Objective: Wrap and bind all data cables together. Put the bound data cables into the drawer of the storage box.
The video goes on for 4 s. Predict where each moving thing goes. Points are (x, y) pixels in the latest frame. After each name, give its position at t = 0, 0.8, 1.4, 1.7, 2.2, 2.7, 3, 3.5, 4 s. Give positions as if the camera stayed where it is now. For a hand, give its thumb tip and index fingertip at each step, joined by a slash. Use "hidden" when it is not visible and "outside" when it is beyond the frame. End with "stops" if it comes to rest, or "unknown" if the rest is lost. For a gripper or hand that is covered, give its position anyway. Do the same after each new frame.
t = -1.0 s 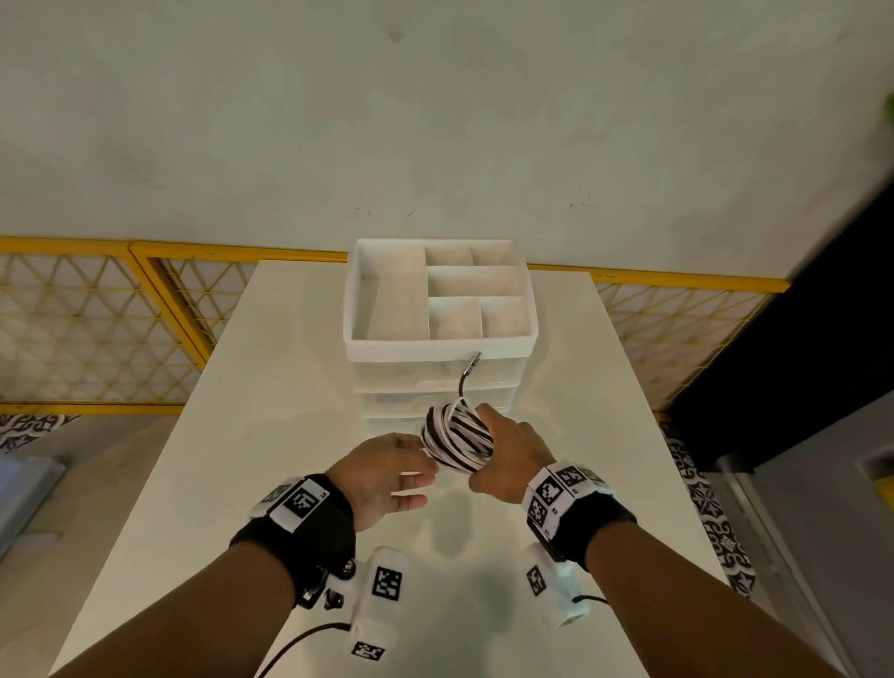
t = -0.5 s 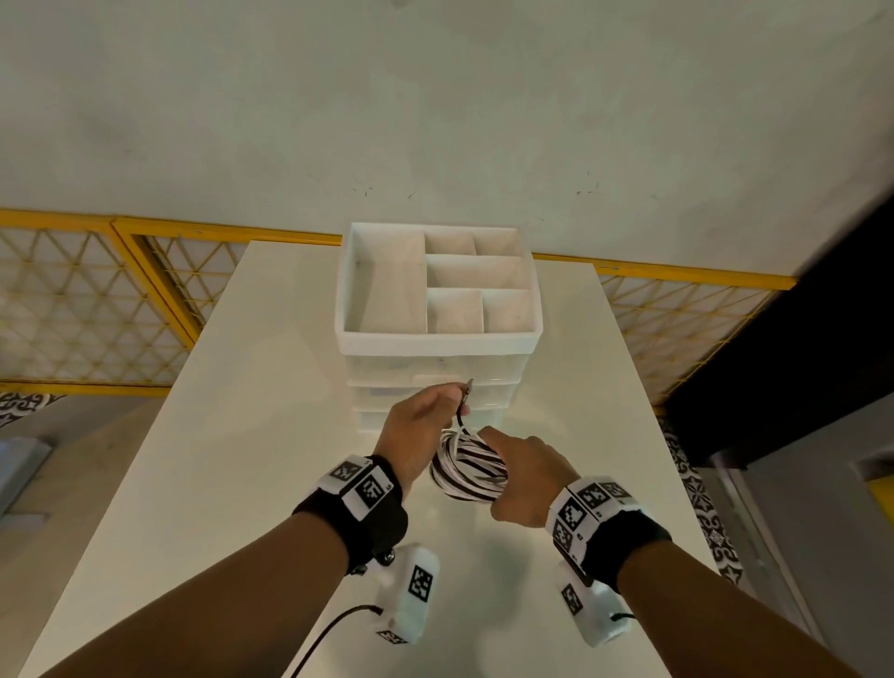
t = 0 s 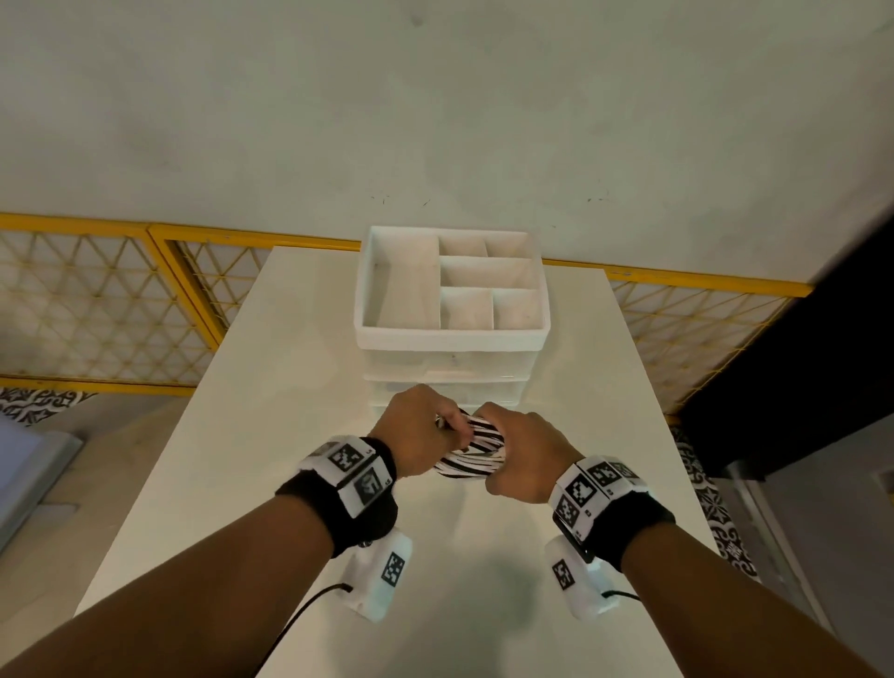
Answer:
black and white cable bundle: (472, 446) (449, 444) (489, 419) (496, 427) (441, 399) (446, 414) (456, 410) (448, 407) (425, 386)
left hand: (462, 434)/(471, 439) (418, 431)/(439, 407) (450, 401)/(451, 404) (457, 396)/(460, 411) (469, 468)/(460, 485) (449, 423)/(451, 420) (450, 423)/(449, 424) (442, 420)/(437, 424) (386, 413)/(390, 402)
right hand: (490, 482)/(474, 438) (439, 497)/(441, 418) (486, 466)/(493, 408) (494, 473)/(499, 417) (459, 442)/(449, 377) (462, 441)/(427, 388) (461, 428)/(442, 389) (463, 458)/(454, 436) (484, 420)/(456, 400)

